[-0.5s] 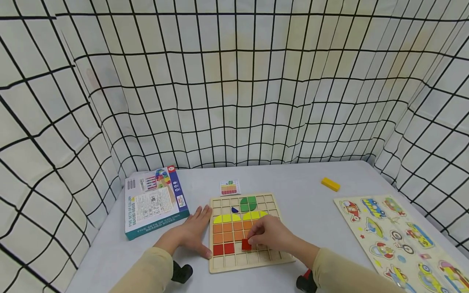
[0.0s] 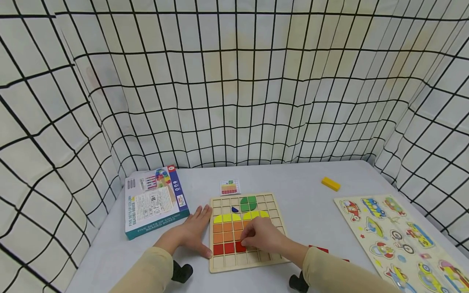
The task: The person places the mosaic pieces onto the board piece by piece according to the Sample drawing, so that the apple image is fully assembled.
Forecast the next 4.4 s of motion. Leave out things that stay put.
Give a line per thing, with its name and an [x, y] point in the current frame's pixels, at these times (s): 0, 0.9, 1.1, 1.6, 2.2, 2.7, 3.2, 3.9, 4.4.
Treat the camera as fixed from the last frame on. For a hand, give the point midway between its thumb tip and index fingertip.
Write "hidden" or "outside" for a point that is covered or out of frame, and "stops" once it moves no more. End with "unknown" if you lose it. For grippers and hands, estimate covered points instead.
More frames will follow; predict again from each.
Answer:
red square tile: [314, 251] [314, 251] [314, 251] [314, 251] [313, 249] [291, 236] [256, 244] [251, 245] [251, 246]
right hand: [232, 243] [240, 237] [256, 232] [299, 242] [303, 248] [281, 235] [247, 239] stops

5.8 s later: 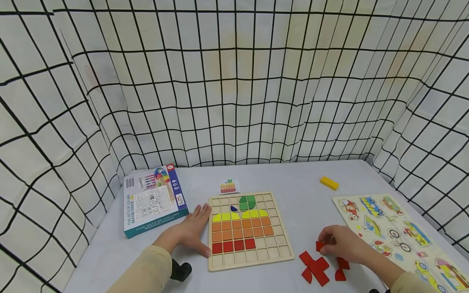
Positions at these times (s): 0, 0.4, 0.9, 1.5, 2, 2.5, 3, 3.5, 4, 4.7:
red square tile: [320, 246] [316, 241] [270, 240] [261, 242] stops
red square tile: [306, 258] [306, 258] [306, 258] [306, 258] [306, 258] [306, 258] [304, 258] [304, 252] [274, 240] [271, 241]
right hand: [309, 245] [304, 241] [262, 237] [250, 238] [252, 238] [283, 243] [294, 255] [293, 249] [266, 236] [262, 237]

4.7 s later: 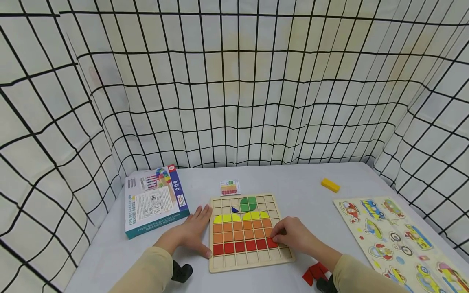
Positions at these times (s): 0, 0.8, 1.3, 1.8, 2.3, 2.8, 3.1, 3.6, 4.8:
red quarter-circle tile: [309, 278] [309, 278] [309, 279] [308, 276] [286, 266] [265, 256] [248, 249] [239, 246] [228, 249]
right hand: [263, 238] [283, 247] [297, 286] [293, 282] [291, 278] [254, 257] [238, 248] [228, 245] [216, 251]

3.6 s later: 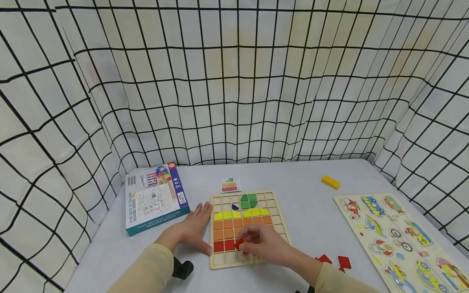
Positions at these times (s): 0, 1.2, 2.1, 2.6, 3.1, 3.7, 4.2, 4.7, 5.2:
red quarter-circle tile: [239, 243] [229, 246] [219, 257] stops
red square tile: [316, 265] [316, 265] [316, 265] [316, 265] [316, 265] [316, 265] [315, 262] [302, 252] [246, 253]
right hand: [228, 242] [216, 248] [208, 260] [211, 258] [237, 248] [296, 255] [303, 262] [290, 252] [239, 249]

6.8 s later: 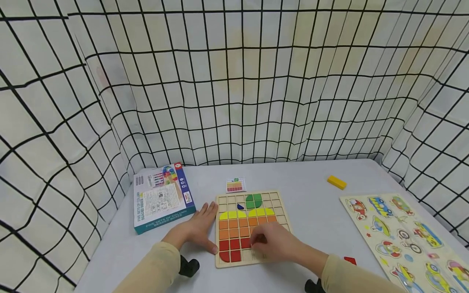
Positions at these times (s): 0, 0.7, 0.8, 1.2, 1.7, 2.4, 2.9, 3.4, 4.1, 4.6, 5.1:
red square tile: [331, 260] [331, 260] [329, 260] [330, 260] [295, 246] [248, 252] stops
red square tile: [329, 278] [329, 278] [329, 278] [329, 278] [329, 278] [329, 278] [329, 278] [329, 278] [329, 278] [328, 277] [299, 260]
right hand: [243, 246] [310, 253] [315, 256] [319, 258] [285, 245] [239, 248] [237, 251] [239, 249] [307, 255] [317, 277] [289, 257]

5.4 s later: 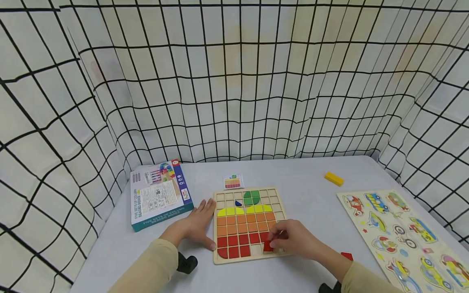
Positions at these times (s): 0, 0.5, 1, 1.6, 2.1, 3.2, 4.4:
red square tile: [268, 246] [257, 250] stops
red square tile: [347, 256] [347, 256] [347, 256] [346, 256] [346, 257] [301, 243] [267, 248]
right hand: [260, 243] [246, 246] [246, 246] [291, 241] [330, 255] [293, 241] [258, 245]

